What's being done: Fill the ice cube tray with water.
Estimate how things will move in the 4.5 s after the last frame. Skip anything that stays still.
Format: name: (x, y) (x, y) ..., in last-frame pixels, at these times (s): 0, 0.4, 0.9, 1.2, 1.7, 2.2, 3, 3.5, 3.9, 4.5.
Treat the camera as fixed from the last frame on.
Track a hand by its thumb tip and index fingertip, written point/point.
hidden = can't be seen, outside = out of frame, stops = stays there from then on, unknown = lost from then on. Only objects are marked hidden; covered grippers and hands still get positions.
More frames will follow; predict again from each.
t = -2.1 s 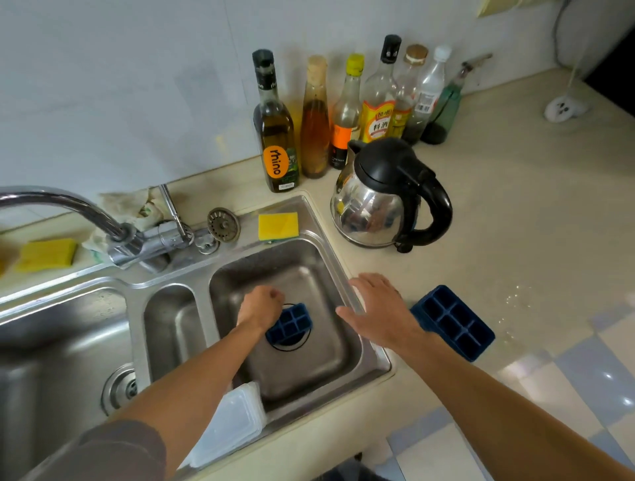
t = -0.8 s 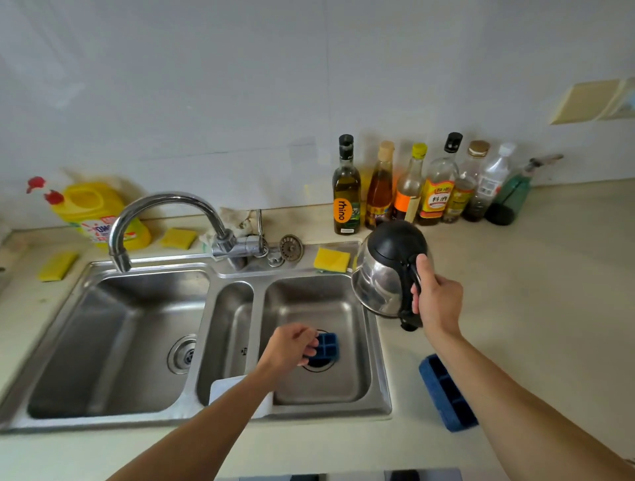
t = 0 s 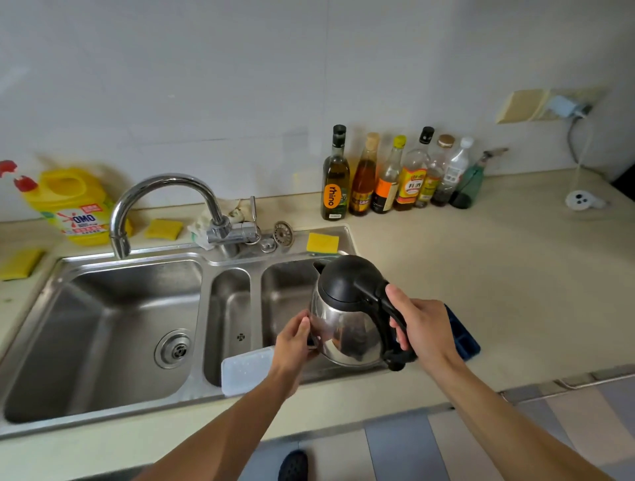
steel kettle with black handle: (353, 312) (361, 331) (353, 333) (351, 332) (348, 331) (347, 332) (353, 339) (354, 344) (361, 345) (368, 344)
left hand: (306, 320)/(323, 323) (314, 333)/(328, 342) (309, 339)/(324, 348) (307, 340)/(325, 347) (304, 340)/(324, 347) (304, 340)/(323, 348) (311, 348)/(329, 355) (311, 352)/(329, 359) (314, 349)/(332, 358) (320, 346)/(335, 355)
right hand: (389, 285)/(391, 326) (388, 294)/(396, 335) (370, 292)/(382, 330) (365, 289)/(378, 327) (359, 285)/(374, 323) (358, 286)/(371, 322) (364, 292)/(381, 332) (367, 295)/(382, 335) (376, 294)/(389, 335) (384, 292)/(397, 335)

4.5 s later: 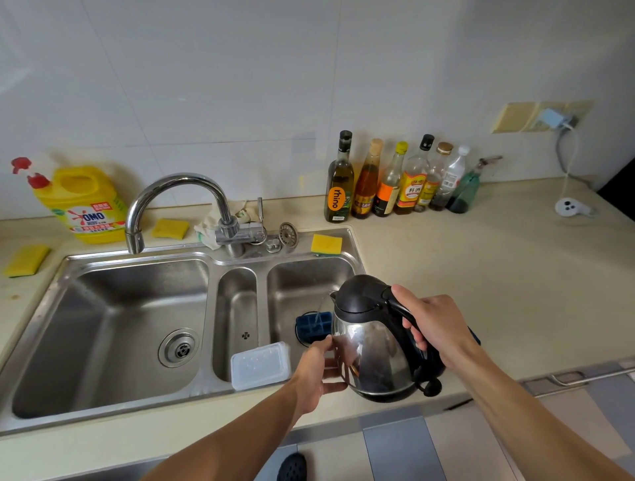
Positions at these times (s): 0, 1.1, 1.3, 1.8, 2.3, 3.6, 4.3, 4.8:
steel kettle with black handle: (376, 338) (384, 336) (385, 338) (385, 339) (384, 336) (377, 261) (409, 228) (409, 229)
left hand: (328, 341)/(343, 350) (337, 335)/(350, 345) (337, 336)/(351, 347) (338, 338)/(352, 349) (338, 335)/(351, 346) (342, 257)/(350, 254) (392, 233)/(387, 226) (370, 247)/(370, 249)
right hand: (394, 286)/(406, 326) (406, 281)/(417, 322) (407, 283)/(418, 324) (409, 286)/(419, 326) (408, 282)/(418, 321) (413, 233)/(403, 265) (440, 210)/(439, 234) (432, 213)/(436, 215)

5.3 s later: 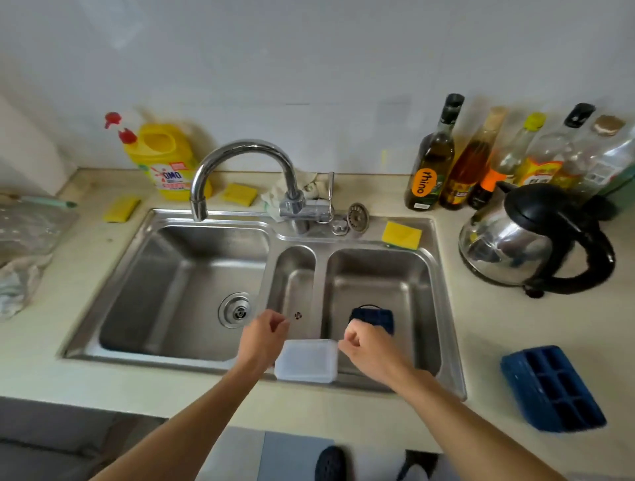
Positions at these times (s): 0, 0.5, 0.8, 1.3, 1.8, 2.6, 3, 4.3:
blue ice cube tray: (372, 320) (372, 320) (372, 320) (372, 320) (372, 320) (372, 320) (372, 324) (404, 278)
clear plastic tray lid: (307, 359) (305, 360) (313, 352) (379, 319) (374, 318) (373, 321) (373, 321) (406, 275)
left hand: (285, 322)/(287, 326) (281, 352)/(276, 351) (287, 337)/(285, 334) (354, 312)/(351, 304) (354, 314)/(350, 314) (354, 310)/(351, 315) (353, 309)/(351, 317) (386, 240)/(380, 258)
right hand: (341, 340)/(346, 345) (328, 366)/(335, 374) (342, 356)/(347, 362) (399, 328)/(404, 330) (388, 327)/(389, 328) (393, 320)/(396, 327) (393, 320)/(391, 327) (419, 238)/(426, 274)

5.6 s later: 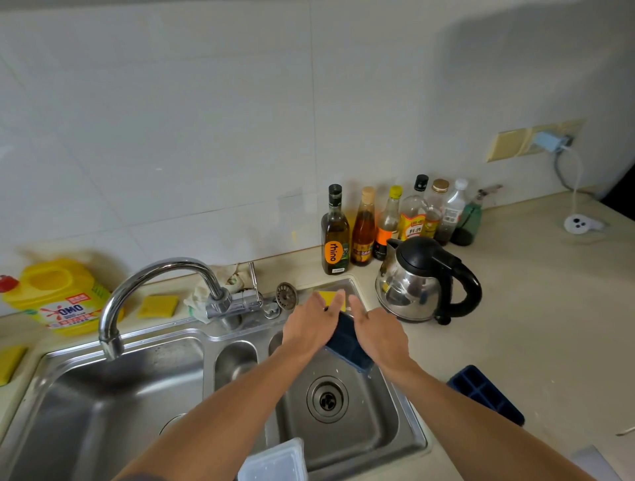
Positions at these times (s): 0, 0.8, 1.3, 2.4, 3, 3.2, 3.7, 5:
blue ice cube tray: (348, 342) (348, 348) (335, 337) (325, 318) (320, 316) (338, 314) (471, 320) (508, 353)
clear plastic tray lid: (348, 341) (349, 347) (336, 336) (326, 317) (321, 315) (338, 314) (468, 319) (508, 351)
left hand: (342, 289)/(326, 309) (338, 311)/(337, 330) (328, 304)/(325, 321) (329, 290)/(318, 294) (321, 284)/(311, 289) (339, 282)/(329, 291) (463, 288)/(456, 306) (344, 388)/(345, 397)
right hand: (353, 305)/(365, 308) (348, 286)/(352, 316) (331, 286)/(334, 317) (328, 336)/(324, 320) (325, 331)/(319, 318) (346, 332)/(339, 319) (502, 327)/(498, 330) (425, 360)/(431, 372)

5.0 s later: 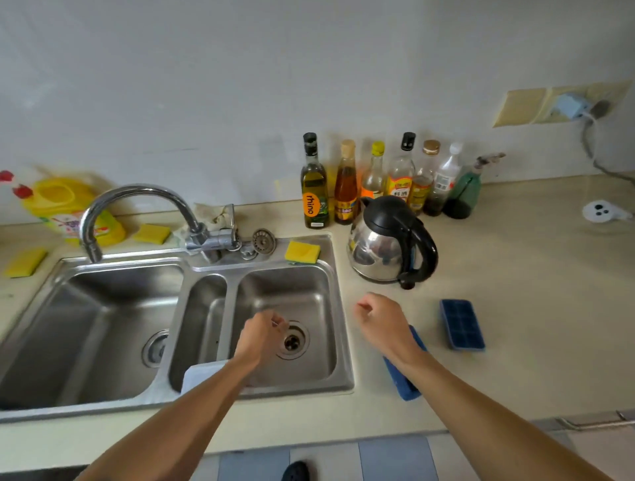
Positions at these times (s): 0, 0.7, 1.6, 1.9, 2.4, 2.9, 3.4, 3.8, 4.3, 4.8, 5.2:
blue ice cube tray: (407, 364) (407, 364) (411, 358) (414, 345) (301, 313) (290, 335) stops
left hand: (285, 323)/(283, 330) (217, 348)/(216, 356) (386, 334)/(388, 334) (389, 317)/(384, 321) (284, 307)/(285, 312) (275, 328)/(273, 331) (277, 320)/(274, 330) (316, 302)/(319, 308) (363, 310)/(365, 315) (344, 263)/(349, 267) (341, 252)/(347, 259)
right hand: (356, 308)/(358, 319) (267, 346)/(269, 351) (442, 369)/(444, 376) (443, 347)/(446, 352) (318, 302)/(323, 295) (305, 331)/(302, 326) (307, 318)/(315, 309) (367, 336)/(385, 309) (406, 349)/(432, 320) (447, 226)/(429, 248) (429, 226)/(405, 255)

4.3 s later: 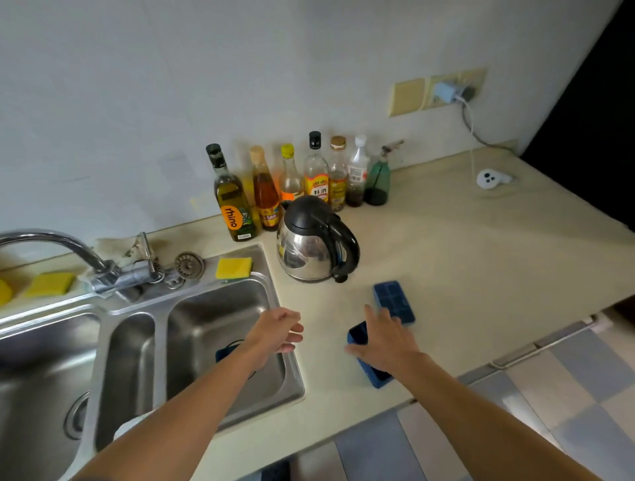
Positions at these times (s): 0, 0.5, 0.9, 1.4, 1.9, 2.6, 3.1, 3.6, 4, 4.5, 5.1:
steel kettle with black handle: (312, 240) (312, 240) (306, 239) (300, 278) (298, 330) (266, 351) (254, 358) stops
left hand: (298, 314)/(301, 319) (273, 271)/(279, 275) (269, 261)/(277, 267) (257, 286)/(265, 290) (246, 328)/(262, 333) (217, 358)/(234, 358) (205, 373)/(227, 377) (207, 378)/(225, 378) (206, 380)/(225, 380) (207, 379)/(226, 382) (206, 381)/(227, 387)
right hand: (345, 342)/(365, 307) (359, 217)/(349, 240) (343, 220)/(327, 251) (321, 273)/(311, 297) (325, 316)/(321, 355) (262, 329)/(272, 370) (240, 326)/(260, 370) (236, 321)/(252, 366) (232, 317)/(247, 365) (231, 313)/(246, 361) (229, 312)/(245, 359)

